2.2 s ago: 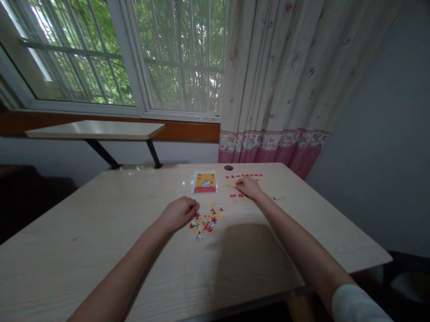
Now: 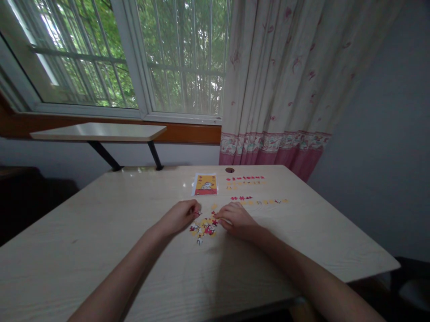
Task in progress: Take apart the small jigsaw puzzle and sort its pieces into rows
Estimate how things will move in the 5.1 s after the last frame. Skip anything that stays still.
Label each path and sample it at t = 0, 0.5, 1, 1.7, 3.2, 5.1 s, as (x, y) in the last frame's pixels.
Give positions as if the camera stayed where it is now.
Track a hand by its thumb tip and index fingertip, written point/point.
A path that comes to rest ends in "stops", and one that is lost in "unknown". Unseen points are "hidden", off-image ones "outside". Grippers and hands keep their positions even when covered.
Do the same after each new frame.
red puzzle piece: (214, 216) (218, 212) (229, 197) (249, 183) (258, 198) (258, 198)
left hand: (198, 215)/(198, 215) (218, 214)/(211, 209) unknown
right hand: (219, 221)/(214, 218) (218, 218)/(218, 210) (232, 202)/(232, 196) (253, 187)/(252, 181) (221, 210)/(218, 209) (218, 207)/(217, 201)

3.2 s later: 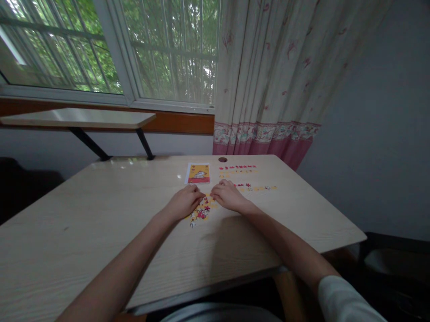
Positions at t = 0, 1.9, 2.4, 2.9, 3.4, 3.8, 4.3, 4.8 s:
yellow puzzle piece: (207, 194) (209, 189) (211, 187) (226, 177) (236, 169) (236, 175) stops
left hand: (202, 200)/(206, 199) (206, 190)/(203, 189) (203, 191)/(204, 188) (206, 203)/(207, 203) (208, 204)/(206, 205) (208, 205)/(206, 206) (206, 203)/(207, 205) (209, 206)/(207, 206)
right hand: (213, 197)/(211, 196) (210, 194)/(209, 189) (216, 190)/(216, 185) (229, 179)/(228, 174) (237, 173)/(237, 169) (238, 176)/(238, 175) (237, 177)/(236, 176) (228, 188)/(226, 188)

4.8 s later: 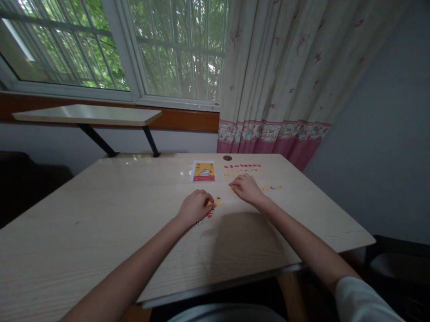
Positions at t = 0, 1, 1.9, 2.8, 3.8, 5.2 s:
yellow puzzle piece with red patch: (213, 203) (216, 195) (239, 176) (246, 174) stops
right hand: (233, 186)/(231, 186) (219, 200)/(217, 193) (240, 180)/(238, 175) (249, 175)/(249, 173) (247, 178)/(245, 177) (214, 201)/(210, 194)

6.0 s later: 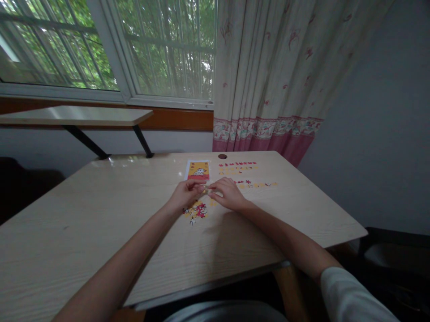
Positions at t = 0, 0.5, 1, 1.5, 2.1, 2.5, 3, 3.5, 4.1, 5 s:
yellow puzzle piece with red patch: (206, 189) (207, 191) (232, 171) (239, 167) (247, 169) (246, 173) stops
right hand: (209, 196)/(208, 190) (209, 196)/(208, 188) (233, 177)/(232, 172) (240, 172)/(239, 166) (249, 169)/(249, 167) (249, 173)/(249, 172) (247, 174)/(245, 174) (224, 191)/(219, 189) (216, 201)/(215, 200) (213, 195)/(211, 192)

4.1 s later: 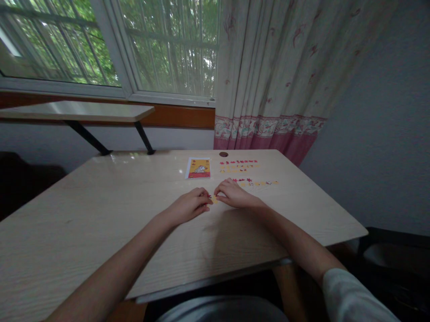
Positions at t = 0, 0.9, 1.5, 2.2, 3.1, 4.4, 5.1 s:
yellow puzzle piece with red patch: (214, 196) (212, 191) (212, 194) (232, 172) (253, 170) stops
left hand: (208, 208)/(213, 205) (210, 194)/(209, 196) (209, 194)/(208, 196) (202, 200)/(203, 201) (204, 202)/(205, 204) (203, 203)/(204, 201) (209, 205)/(209, 203)
right hand: (217, 199)/(215, 197) (214, 192)/(212, 190) (213, 197)/(211, 189) (232, 177)/(231, 171) (253, 171)/(253, 169) (213, 203)/(211, 197) (218, 204)/(218, 200)

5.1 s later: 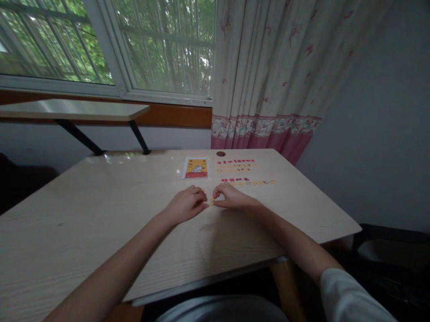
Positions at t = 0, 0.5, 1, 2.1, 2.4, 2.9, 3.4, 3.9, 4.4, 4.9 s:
yellow puzzle piece: (213, 201) (210, 198) (209, 194) (229, 188) (228, 188) stops
yellow puzzle piece: hidden hidden hidden hidden hidden hidden (200, 190) (209, 191) (211, 190) (235, 170)
left hand: (206, 205)/(206, 203) (206, 199)/(207, 202) (206, 196)/(205, 200) (189, 191)/(191, 191) (191, 192)/(192, 193) (199, 190)/(197, 191) (203, 190)/(200, 191) (209, 191)/(208, 186) (207, 191)/(206, 183) (200, 200)/(202, 201)
right hand: (215, 204)/(215, 199) (212, 198)/(214, 196) (213, 196)/(209, 192) (230, 190)/(231, 188) (229, 192)/(230, 190) (228, 193)/(227, 190) (222, 194)/(221, 194) (212, 196)/(209, 189) (213, 194)/(212, 188) (237, 175)/(235, 169)

